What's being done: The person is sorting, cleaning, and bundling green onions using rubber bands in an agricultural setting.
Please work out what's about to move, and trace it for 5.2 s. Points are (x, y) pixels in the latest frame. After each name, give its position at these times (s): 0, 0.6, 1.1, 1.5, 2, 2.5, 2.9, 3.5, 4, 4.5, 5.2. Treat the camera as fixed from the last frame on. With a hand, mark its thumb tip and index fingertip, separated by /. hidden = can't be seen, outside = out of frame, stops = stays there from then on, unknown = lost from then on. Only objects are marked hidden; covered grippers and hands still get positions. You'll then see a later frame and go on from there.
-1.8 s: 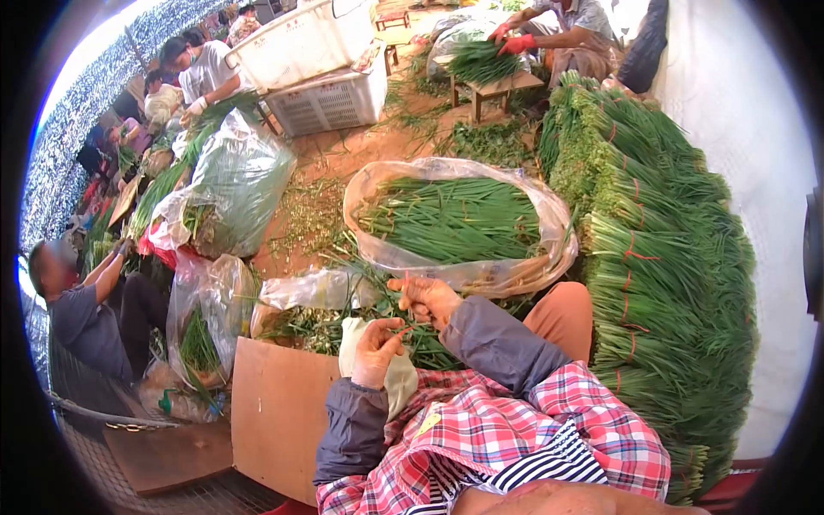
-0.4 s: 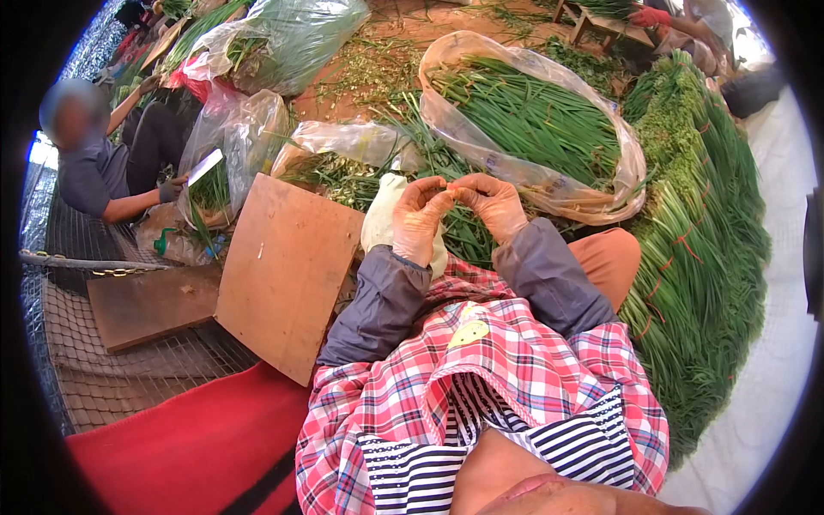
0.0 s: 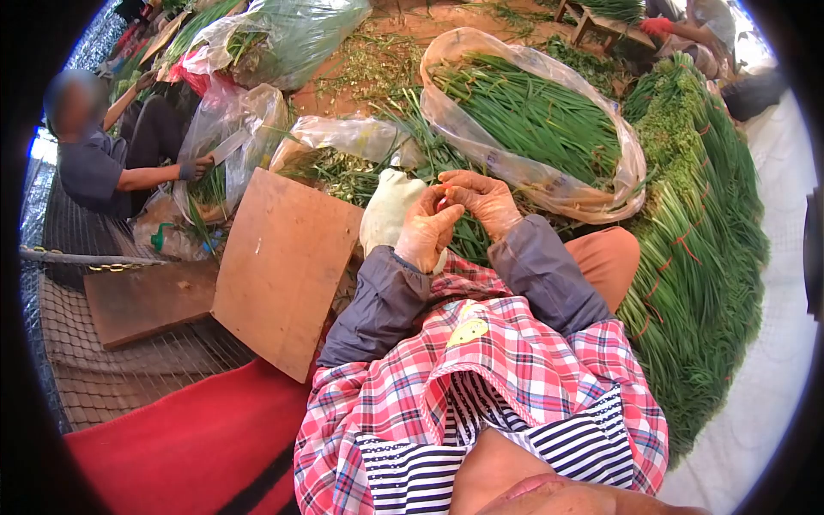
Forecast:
red tying string: (444, 198) (449, 204) (462, 210) (463, 200) (461, 199) (452, 201) (462, 211) (465, 214) (461, 210) (468, 208) (479, 205)
left hand: (457, 205)/(455, 192) (441, 202)/(455, 212) (459, 211)/(459, 206) (463, 213)/(462, 208) (461, 213)/(461, 207) (454, 208)/(450, 192) (452, 213)/(450, 194) (448, 210)/(451, 206) (454, 208)/(452, 206) (454, 220)/(452, 221) (471, 232)/(473, 223)
right hand: (450, 193)/(446, 187) (459, 202)/(450, 198) (466, 197)/(465, 189) (468, 198)/(469, 191) (466, 197)/(466, 195) (458, 205)/(457, 202) (469, 201)/(462, 209) (469, 195)/(461, 203) (464, 199)/(456, 197) (482, 187)/(475, 169) (500, 162)/(491, 141)

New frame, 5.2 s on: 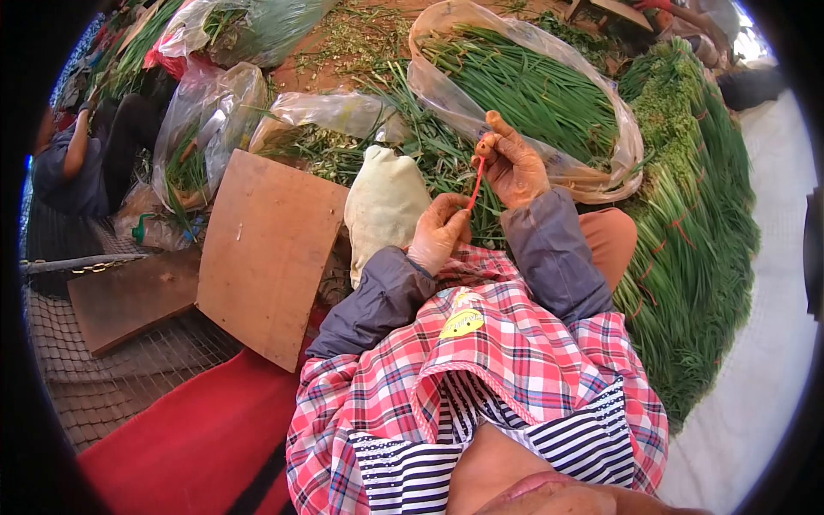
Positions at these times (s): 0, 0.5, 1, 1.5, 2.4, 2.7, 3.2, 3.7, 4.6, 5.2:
red tying string: (476, 184) (454, 168) (452, 172) (382, 209) (294, 250) (279, 260) (208, 279) (285, 261) (285, 248) (285, 248)
left hand: (467, 214)/(469, 203) (449, 177)/(456, 176) (438, 180)/(447, 179) (313, 173)/(320, 171) (228, 217)/(227, 213) (209, 224)/(209, 220) (182, 261)/(184, 258) (230, 217)/(232, 217) (529, 139)/(521, 127) (560, 165)/(560, 163)
right hand: (500, 139)/(490, 116) (471, 159)/(459, 136) (463, 168)/(446, 144) (400, 161)/(395, 134) (268, 256)/(278, 256) (253, 265)/(260, 262) (275, 223)/(264, 217) (270, 189)/(260, 165) (521, 165)/(520, 95) (545, 195)/(555, 138)

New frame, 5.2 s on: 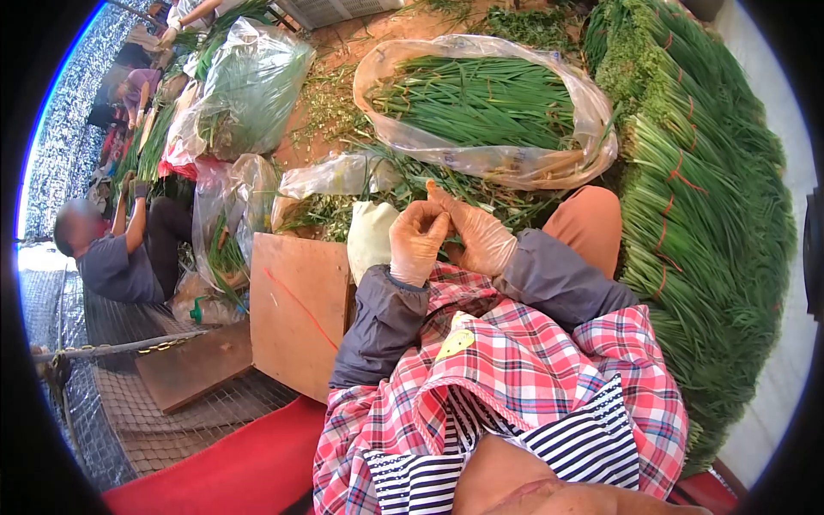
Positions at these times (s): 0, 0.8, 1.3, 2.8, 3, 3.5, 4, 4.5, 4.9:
bunch of green onions: hidden hidden hidden hidden hidden (429, 109) (421, 84) (407, 111) (412, 131)
left hand: (445, 217)/(445, 214) (449, 231)/(447, 226) (455, 244)/(454, 246) (387, 140)/(369, 148) (391, 132)/(374, 151) (375, 153)/(372, 148) (360, 126)/(341, 124) (376, 116)/(372, 113) (364, 126)/(372, 121)
right hand: (446, 250)/(430, 188) (462, 236)/(448, 220) (466, 250)/(451, 232) (437, 112)/(443, 63) (399, 115)/(403, 61) (397, 141)/(385, 93) (435, 109)/(438, 53) (413, 137)/(406, 74) (382, 133)/(378, 78)

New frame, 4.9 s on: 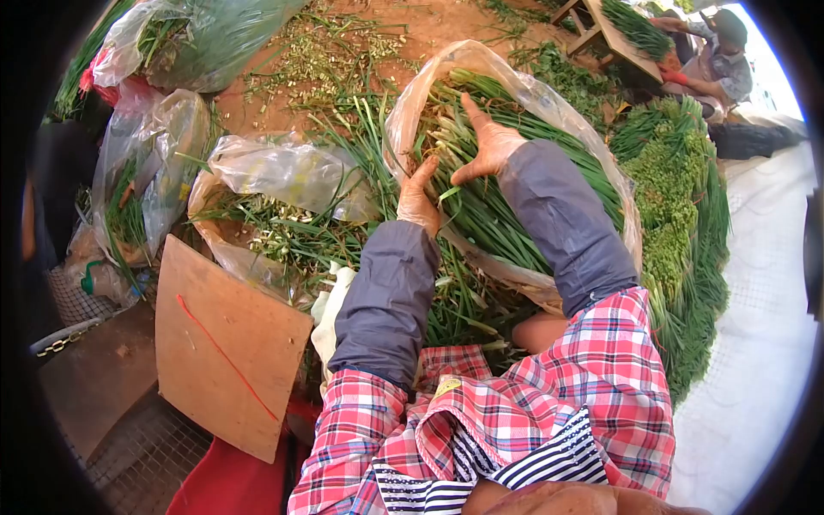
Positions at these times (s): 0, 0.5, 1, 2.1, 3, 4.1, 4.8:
bunch of green onions: (496, 200) (491, 203) (492, 197) (497, 214) (481, 218) (523, 219) (397, 218)
left hand: (430, 159)/(431, 149) (426, 161)/(425, 155) (436, 162)/(416, 147) (445, 165)/(428, 148) (447, 165)/(440, 155) (489, 185)/(471, 163) (234, 257)/(201, 187)
right hand: (455, 183)/(466, 98) (508, 117)/(509, 64) (509, 142)/(511, 84) (442, 224)/(451, 158) (461, 171)/(457, 152) (463, 253)/(491, 192) (521, 227)/(516, 214)

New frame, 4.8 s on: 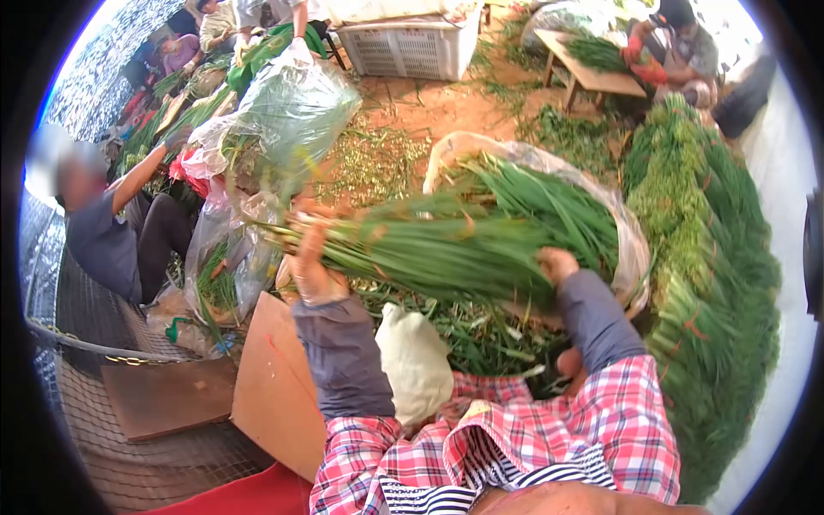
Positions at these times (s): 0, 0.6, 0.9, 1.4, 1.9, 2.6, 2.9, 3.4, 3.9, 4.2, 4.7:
bunch of green onions: (418, 251) (405, 259) (424, 289) (428, 321) (307, 277) (258, 284) (287, 292) (320, 289) (249, 279) (233, 275) (379, 404)
left hand: (321, 225)/(308, 206) (203, 257)/(213, 235) (210, 266)/(231, 242) (233, 289)/(259, 266) (189, 318)/(200, 303) (159, 364)/(167, 349) (173, 352)/(182, 337) (198, 321)/(207, 310) (145, 350)/(151, 333) (128, 356)/(134, 335) (317, 405)/(269, 395)
right hand: (538, 263)/(532, 254) (582, 310)/(592, 290) (559, 302)/(564, 271) (571, 368)/(574, 351) (664, 335)/(661, 324) (485, 310)/(480, 304) (493, 292)/(486, 270) (500, 319)/(488, 308) (545, 345)/(545, 335) (520, 346)/(524, 328) (478, 337)/(374, 323)

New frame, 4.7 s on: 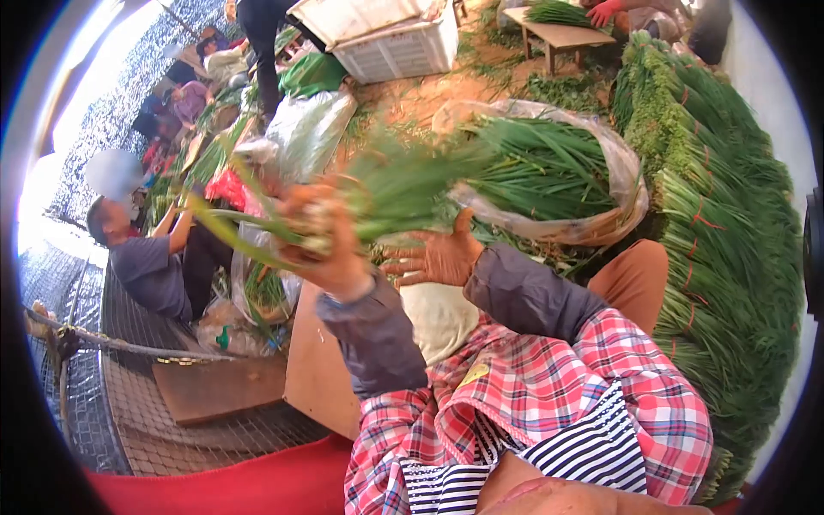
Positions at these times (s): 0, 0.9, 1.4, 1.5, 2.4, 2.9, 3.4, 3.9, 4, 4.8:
bunch of green onions: (380, 200) (522, 142) (515, 196) (538, 213) (566, 143) (452, 212) (491, 225) (491, 226) (486, 226) (459, 272)
left hand: (337, 205)/(306, 192) (459, 292)/(470, 246) (530, 228)/(520, 201) (536, 238)/(529, 214) (537, 297)/(573, 257) (458, 216)/(475, 199) (474, 253)/(479, 246) (511, 317)/(502, 280) (515, 305)/(506, 284) (443, 342)/(439, 313)
right hand: (472, 208)/(393, 225) (521, 133)/(508, 124) (516, 253)/(508, 214) (524, 256)/(512, 227) (579, 122)/(589, 94) (537, 283)/(516, 255) (523, 233)/(492, 218) (502, 239)/(485, 233) (499, 237)/(479, 238) (495, 208)/(495, 193)

